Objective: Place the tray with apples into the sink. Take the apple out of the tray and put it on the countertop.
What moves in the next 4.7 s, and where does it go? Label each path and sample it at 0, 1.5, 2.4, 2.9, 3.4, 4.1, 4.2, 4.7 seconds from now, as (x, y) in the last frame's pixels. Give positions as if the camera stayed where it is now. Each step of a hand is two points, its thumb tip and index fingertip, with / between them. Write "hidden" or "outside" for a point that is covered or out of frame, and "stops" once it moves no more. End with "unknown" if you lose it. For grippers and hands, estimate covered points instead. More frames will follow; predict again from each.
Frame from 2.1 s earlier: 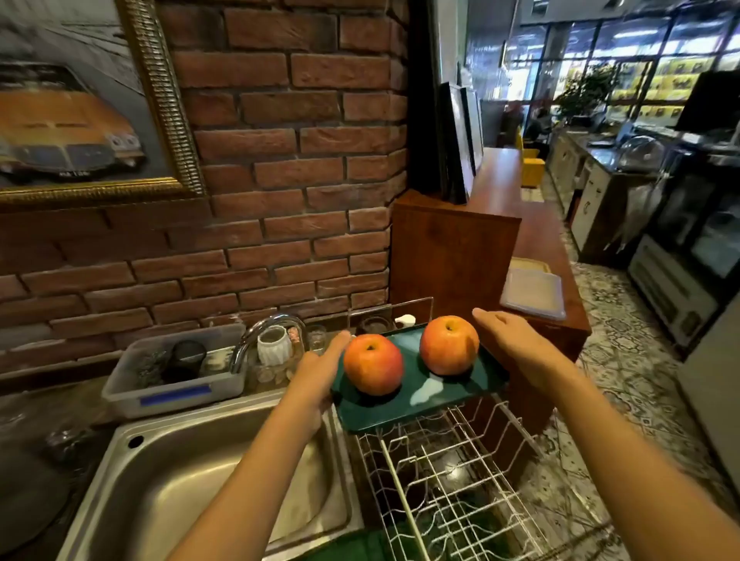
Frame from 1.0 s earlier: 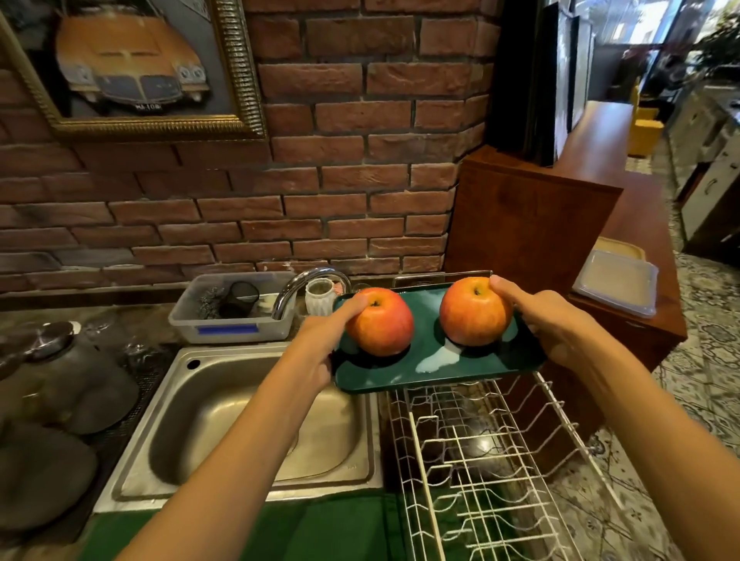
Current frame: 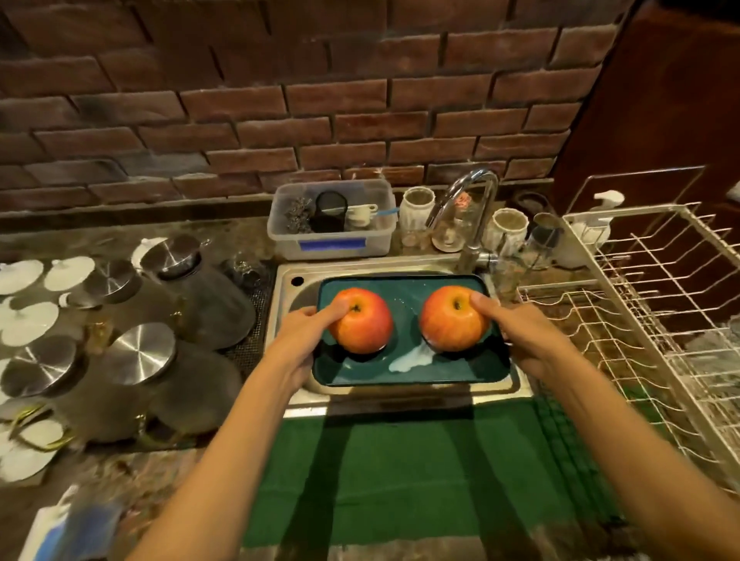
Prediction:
dark green rectangular tray: (409, 331) (391, 338) (391, 342) stops
red apple: (361, 320) (362, 346) (362, 349) (363, 345) (368, 344) (332, 348) (315, 359) (274, 426)
orange-yellow apple: (453, 318) (416, 337) stops
left hand: (354, 301)/(331, 306) (359, 337)/(354, 331) (359, 338)/(350, 337) (365, 340)/(345, 327) (381, 355)/(361, 319) (353, 353)/(322, 326) (336, 363)/(304, 338) (298, 426)/(256, 407)
right hand: (466, 295)/(479, 316) (420, 316)/(434, 331) (420, 321)/(438, 333) (446, 351)/(454, 334) (475, 404)/(486, 378) stops

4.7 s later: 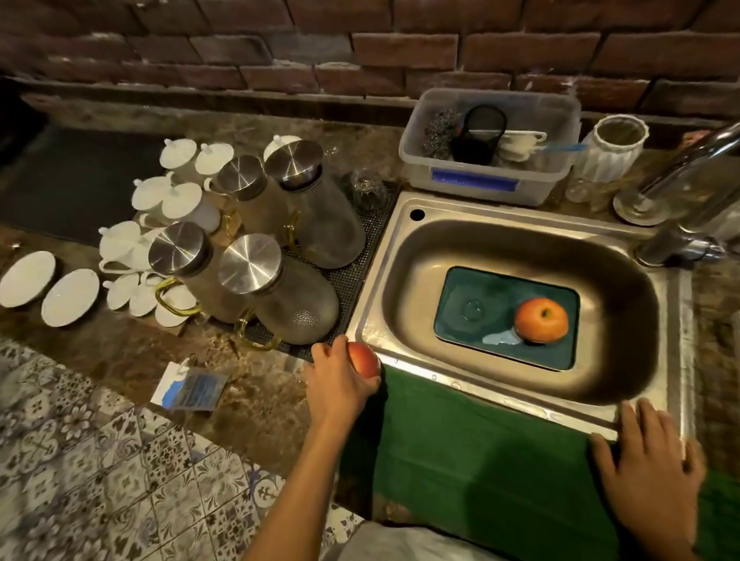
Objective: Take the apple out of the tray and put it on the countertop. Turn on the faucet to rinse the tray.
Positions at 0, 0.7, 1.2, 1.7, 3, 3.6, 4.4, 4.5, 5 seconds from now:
red apple: (357, 362) (343, 370) stops
orange-yellow apple: (541, 320) (541, 320) (545, 320) (529, 311) (330, 439) (337, 421) hidden hidden hidden
chrome faucet handle: (711, 249) (711, 249) (711, 249) (711, 249) (711, 249) (711, 249) (713, 253) (714, 254) (730, 247)
left hand: (380, 377)/(345, 341) (493, 333)/(462, 286) (566, 346)/(532, 295) (555, 334)/(517, 283) (344, 417)/(297, 379) (481, 363)/(469, 335) (478, 361)/(469, 329) (477, 361)/(469, 329) (462, 336)/(452, 309)
right hand: (599, 432)/(623, 410) (597, 433)/(624, 412) (598, 432)/(617, 416) (605, 426)/(616, 418) (601, 434)/(629, 409) (636, 398)/(642, 382) outside outside (697, 269)/(679, 262)

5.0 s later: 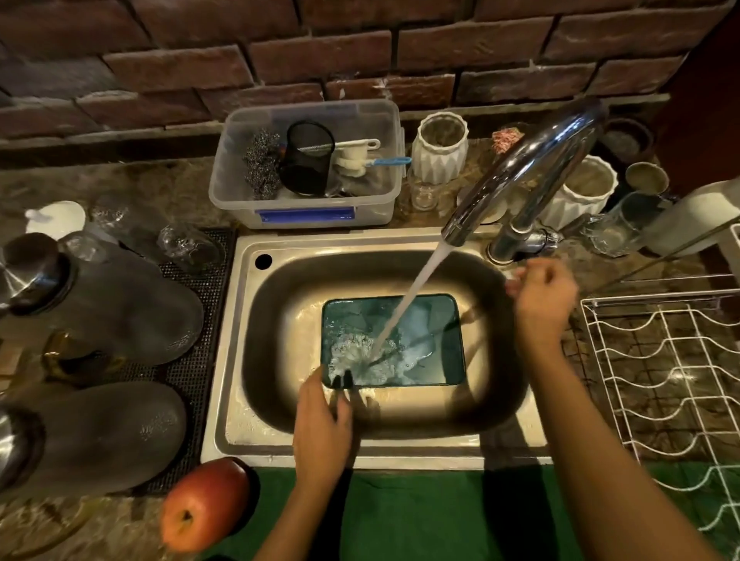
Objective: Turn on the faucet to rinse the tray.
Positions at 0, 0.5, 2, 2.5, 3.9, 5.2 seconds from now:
left hand: (342, 397)/(325, 367) (327, 340)/(329, 337) (320, 328)/(332, 338) (312, 315)/(320, 314) (310, 312)/(319, 308) (317, 314)/(321, 303)
right hand: (537, 268)/(521, 263) (457, 332)/(450, 333) (464, 304)/(452, 316) (465, 324)/(445, 331) (480, 325)/(455, 329) (471, 329)/(451, 335)

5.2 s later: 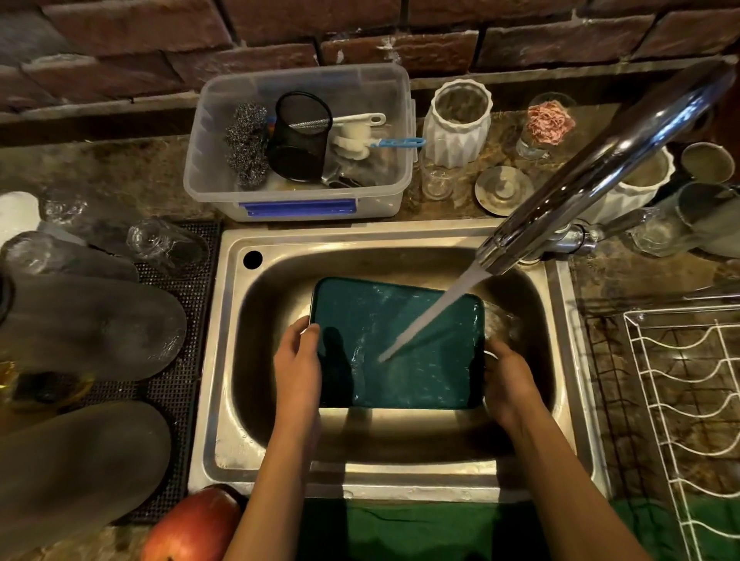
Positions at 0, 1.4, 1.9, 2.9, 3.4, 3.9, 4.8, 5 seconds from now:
left hand: (315, 325)/(319, 313) (313, 341)/(311, 326) (329, 352)/(332, 349) (322, 345)/(328, 336) (340, 398)/(329, 371) (372, 480)/(351, 422) stops
right hand: (488, 337)/(465, 342) (482, 353)/(473, 349) (471, 343)/(460, 344) (452, 345)/(451, 342) (497, 335)/(490, 332) (600, 267)/(605, 277) (641, 215)/(591, 216) (638, 220)/(589, 215)

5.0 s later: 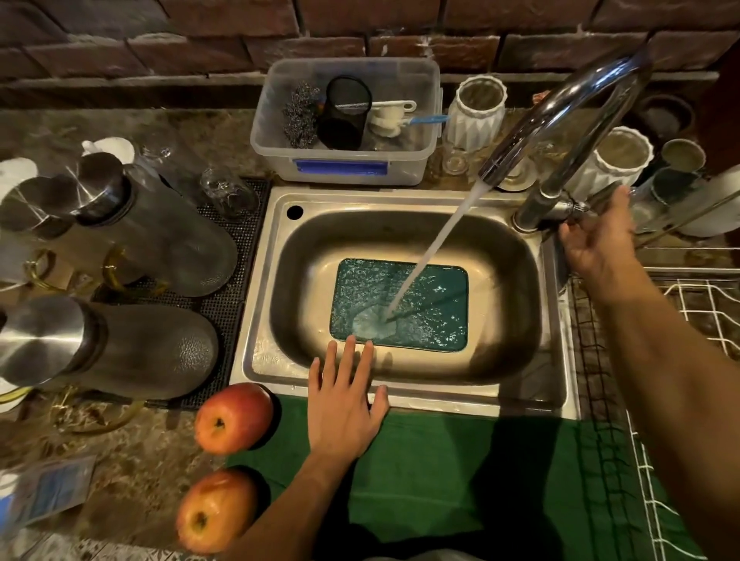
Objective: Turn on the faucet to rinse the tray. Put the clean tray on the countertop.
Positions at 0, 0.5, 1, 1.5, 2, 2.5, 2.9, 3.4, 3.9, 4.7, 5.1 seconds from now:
dark green rectangular tray: (400, 304) (400, 304) (402, 303) (402, 306) (406, 306) (407, 283) (403, 274) (408, 263) (413, 286) (413, 463) (410, 464)
left hand: (379, 391)/(366, 345) (380, 389)/(365, 346) (356, 309)/(343, 291) (340, 296)/(349, 294) (336, 303)/(343, 301) (330, 287)/(337, 271) (319, 282)/(321, 265) (302, 273)/(304, 248) (305, 298)/(304, 279) (309, 464)/(318, 468) (305, 463)/(314, 465)
right hand: (616, 189)/(580, 189) (606, 183)/(582, 187) (474, 305)/(466, 303) (463, 302)/(449, 298) (469, 311)/(463, 296) (483, 286)/(479, 266) (490, 277)/(484, 256) (507, 271)/(508, 246) (514, 303)/(518, 278) (522, 490)/(507, 483) (516, 491)/(504, 488)

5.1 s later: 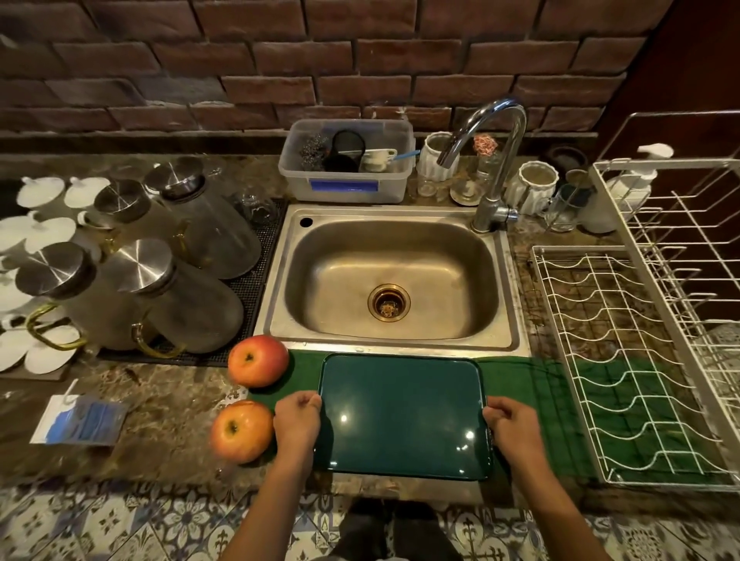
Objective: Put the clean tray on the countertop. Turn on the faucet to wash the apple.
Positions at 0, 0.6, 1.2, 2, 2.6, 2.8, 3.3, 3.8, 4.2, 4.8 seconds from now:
orange-yellow apple: (242, 431) (242, 431) (252, 422) (244, 434) (245, 427) (255, 400) (362, 263) (402, 247) (406, 243) (413, 236)
left hand: (315, 398)/(323, 396) (313, 400)/(321, 399) (271, 409)/(253, 384) (280, 439)/(204, 421) (283, 428)/(223, 406) (295, 405)/(231, 373) (394, 278)/(343, 234) (430, 260)/(392, 219) (431, 254)/(392, 217) (441, 245)/(402, 209)
right hand: (487, 411)/(476, 405) (487, 413)/(473, 402) (497, 399)/(488, 395) (483, 361)/(490, 338) (484, 361)/(490, 338) (485, 360)/(490, 338) (484, 363)/(490, 341) (495, 341)/(490, 327) (525, 182)/(524, 192) (530, 189)/(522, 209)

